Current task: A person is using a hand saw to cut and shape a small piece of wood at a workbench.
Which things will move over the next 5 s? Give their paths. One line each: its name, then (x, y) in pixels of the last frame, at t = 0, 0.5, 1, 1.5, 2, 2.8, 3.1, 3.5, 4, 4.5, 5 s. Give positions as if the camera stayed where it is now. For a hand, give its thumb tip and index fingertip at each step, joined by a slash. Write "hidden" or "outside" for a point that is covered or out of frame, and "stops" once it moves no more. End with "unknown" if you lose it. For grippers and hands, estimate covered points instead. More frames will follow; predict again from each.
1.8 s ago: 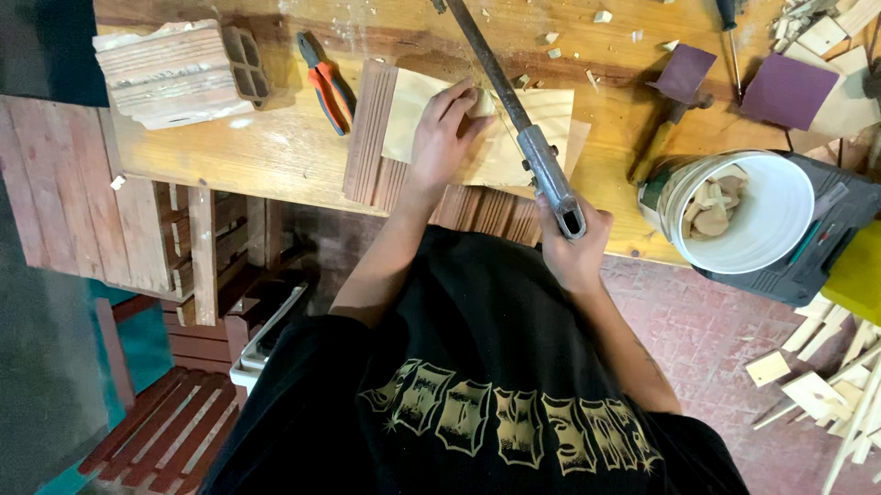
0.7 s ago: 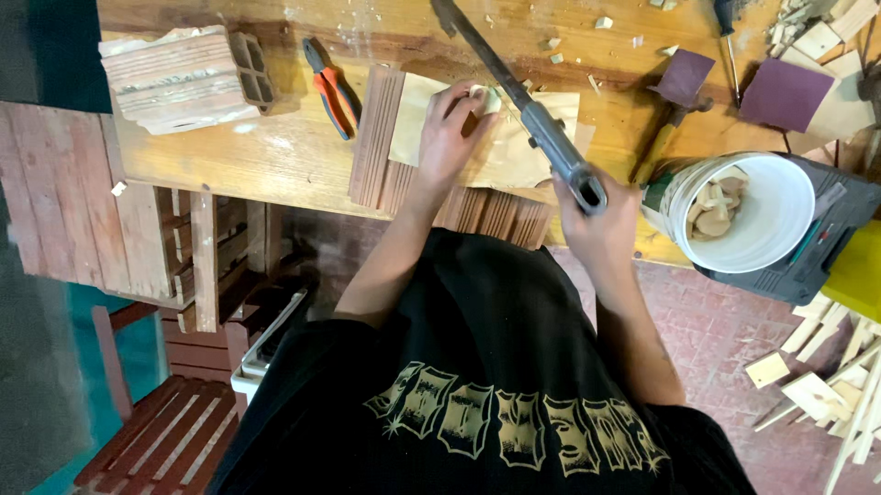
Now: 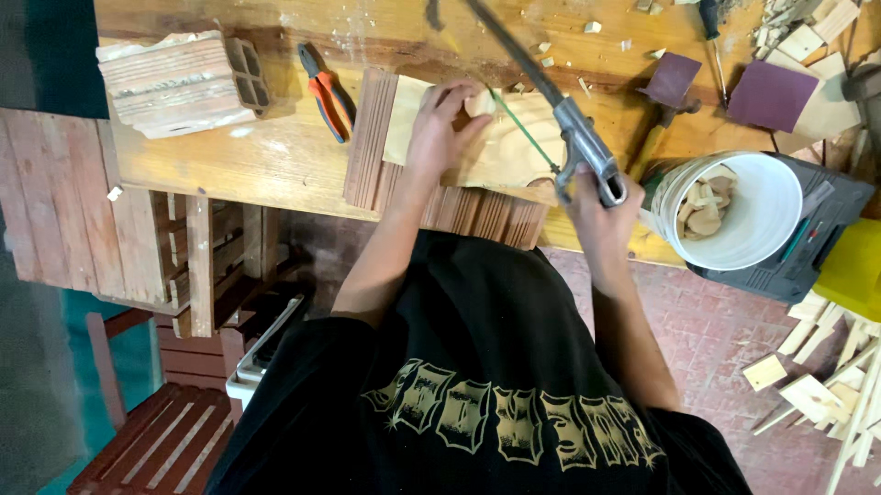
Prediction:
hacksaw with grey metal handle: (556, 103) (533, 86) (622, 130) (582, 146) (567, 143) (541, 135) (527, 119) (521, 111) (531, 108) (531, 115) (527, 114)
small rounded piece of pale wood: (479, 102) (481, 103) (481, 104) (479, 105) (488, 119) (494, 117) (494, 118) (490, 114) (491, 110) stops
left hand: (491, 124)/(478, 96) (488, 115)/(478, 89) (506, 127)/(475, 80) (495, 143)/(475, 82) (504, 135)/(484, 119) (505, 130)/(493, 112) (507, 134)/(491, 122) (500, 124)/(489, 110) (502, 123)/(489, 104) (500, 123)/(489, 105) (497, 124)/(480, 97)
right hand: (577, 169)/(581, 191) (545, 152)/(562, 186) (614, 208)/(618, 219) (582, 227)/(585, 249) (578, 228)/(585, 245) (554, 209)/(556, 221) (545, 192)/(558, 218) (545, 178)/(565, 209) (552, 172)/(564, 202) (547, 182)/(571, 217) (546, 183)/(569, 215)

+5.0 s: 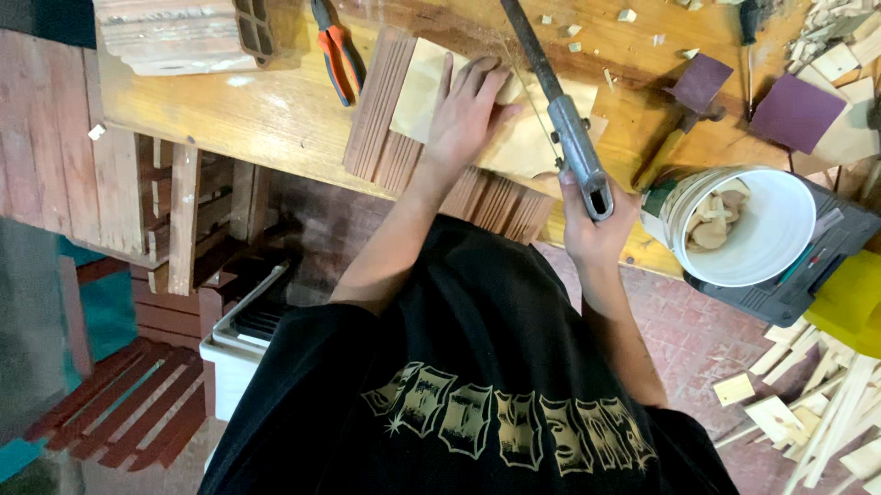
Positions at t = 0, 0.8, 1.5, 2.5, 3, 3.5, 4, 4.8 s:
hacksaw with grey metal handle: (555, 96) (552, 93) (547, 81) (530, 70) (540, 69) (532, 62) (528, 65) (532, 54)
left hand: (518, 104)/(503, 73) (515, 109)/(507, 90) (514, 104)/(505, 92) (515, 104)/(501, 98) (511, 102)/(501, 99) (512, 99)/(504, 94) (511, 103)/(506, 101) (511, 104)/(508, 100)
right hand: (565, 173)/(583, 210) (561, 172)/(564, 197) (559, 161)/(576, 196) (543, 140)/(565, 177) (550, 141)/(575, 177) (542, 134)/(559, 166) (540, 133)/(566, 169) (541, 114)/(572, 151)

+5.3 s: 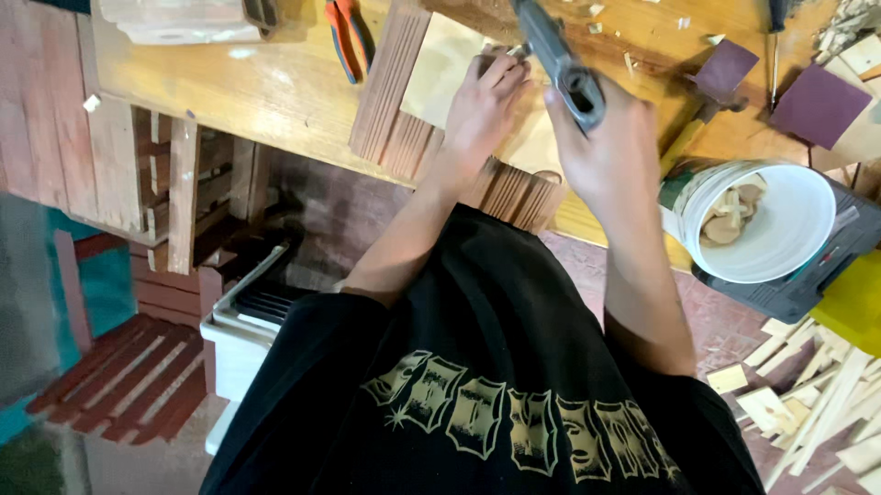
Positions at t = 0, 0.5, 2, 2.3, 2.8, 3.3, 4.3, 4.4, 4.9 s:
hacksaw with grey metal handle: (535, 25) (524, 8) outside outside (565, 6) (564, 13) (562, 21) (565, 18) (573, 15)
left hand: (523, 80)/(525, 66) (525, 84)/(523, 70) (514, 21)/(508, 41) (515, 26)/(508, 40) (510, 13)/(505, 38) (510, 11)/(503, 30) (504, 20)/(501, 24) (506, 17)/(504, 35) (499, 17)/(497, 16)
right hand: (551, 89)/(577, 120) (530, 82)/(553, 103) (532, 69)/(548, 88) (554, 74)/(567, 99) (567, 100)/(585, 125) (566, 115)/(590, 148) (550, 98)/(569, 121) (548, 82)/(563, 113) (556, 92)/(574, 116)

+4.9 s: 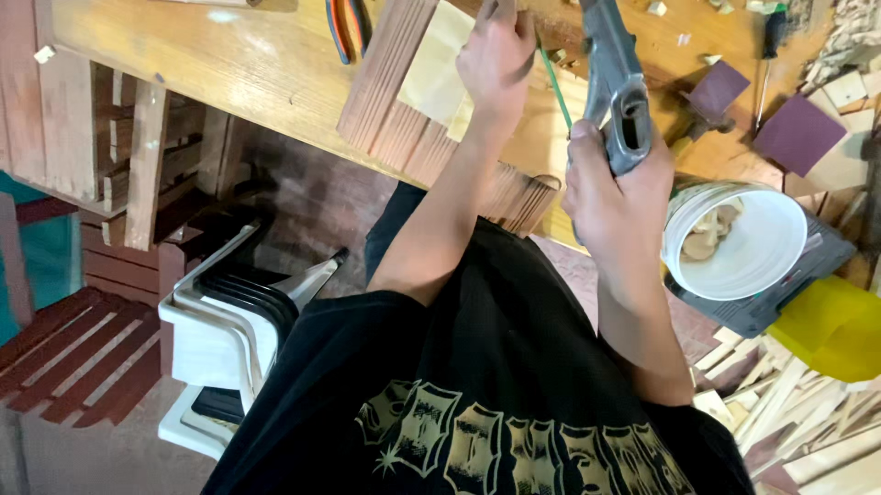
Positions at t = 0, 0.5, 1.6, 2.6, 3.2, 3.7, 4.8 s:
hacksaw with grey metal handle: (606, 34) (608, 40) outside (607, 43) (626, 5) outside (612, 21)
left hand: (513, 19)/(510, 18) (511, 19)/(510, 40) (541, 85)/(535, 57) (525, 86)/(529, 70) (523, 86)/(526, 74) (534, 81)/(535, 71) (539, 77)/(533, 70)
right hand: (577, 111)/(593, 138) (581, 88)/(595, 122) (607, 100)/(626, 128) (605, 154)/(640, 160) (637, 97)/(671, 116) (632, 94)/(670, 110) (617, 135)/(643, 152)

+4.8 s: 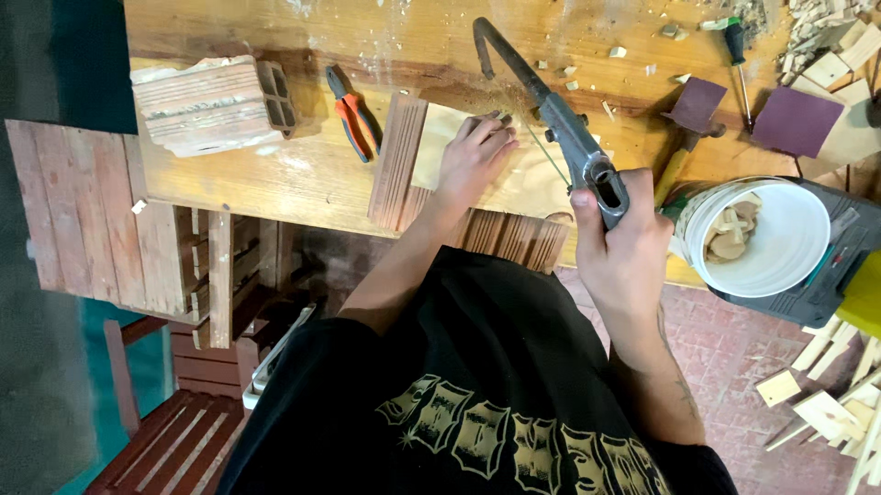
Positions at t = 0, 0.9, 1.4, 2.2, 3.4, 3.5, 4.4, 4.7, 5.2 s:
hacksaw with grey metal handle: (553, 107) (536, 86) (536, 87) (530, 79) (539, 102) (541, 105) (526, 88) (525, 96) (529, 99)
left hand: (520, 142)/(514, 138) (518, 143)/(515, 144) (512, 145)/(515, 137) (510, 139)/(510, 137) (493, 86)/(489, 85) (486, 92)/(481, 76) (496, 105)/(501, 109) (500, 93)/(498, 112) (497, 82)/(499, 109)
right hand: (583, 188)/(610, 194) (567, 139)/(587, 150) (560, 156)/(590, 152) (551, 140)/(571, 129) (568, 182)/(597, 179) (572, 177)/(600, 179) (553, 142)/(578, 127) (547, 141)/(579, 134) (552, 138)/(582, 133)

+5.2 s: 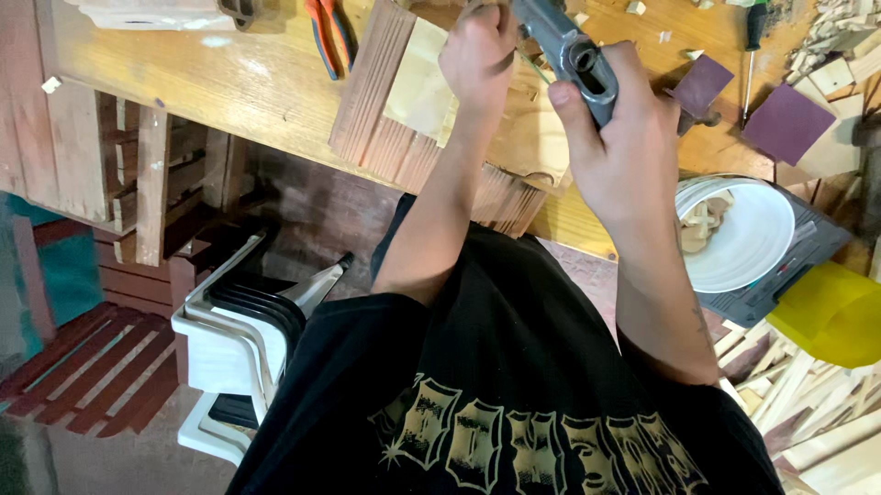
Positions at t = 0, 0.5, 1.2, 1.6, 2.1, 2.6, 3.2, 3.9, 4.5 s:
hacksaw with grey metal handle: (545, 22) (560, 21) (526, 33) (542, 38) (555, 31) (553, 30) (547, 52) (520, 48) (545, 44)
left hand: (503, 4)/(499, 40) (498, 3)/(489, 35) (495, 29)/(494, 35) (490, 27)/(492, 47) (503, 19)/(501, 37) (505, 11)/(497, 29) (511, 86)/(515, 76) stops
right hand: (562, 79)/(595, 82) (567, 69)/(604, 61) (532, 87)/(569, 76) (547, 93)/(587, 81) (552, 77)/(589, 72) (552, 86)/(582, 84) (561, 135)/(586, 158) (514, 115)/(556, 135) (562, 132)/(573, 149)

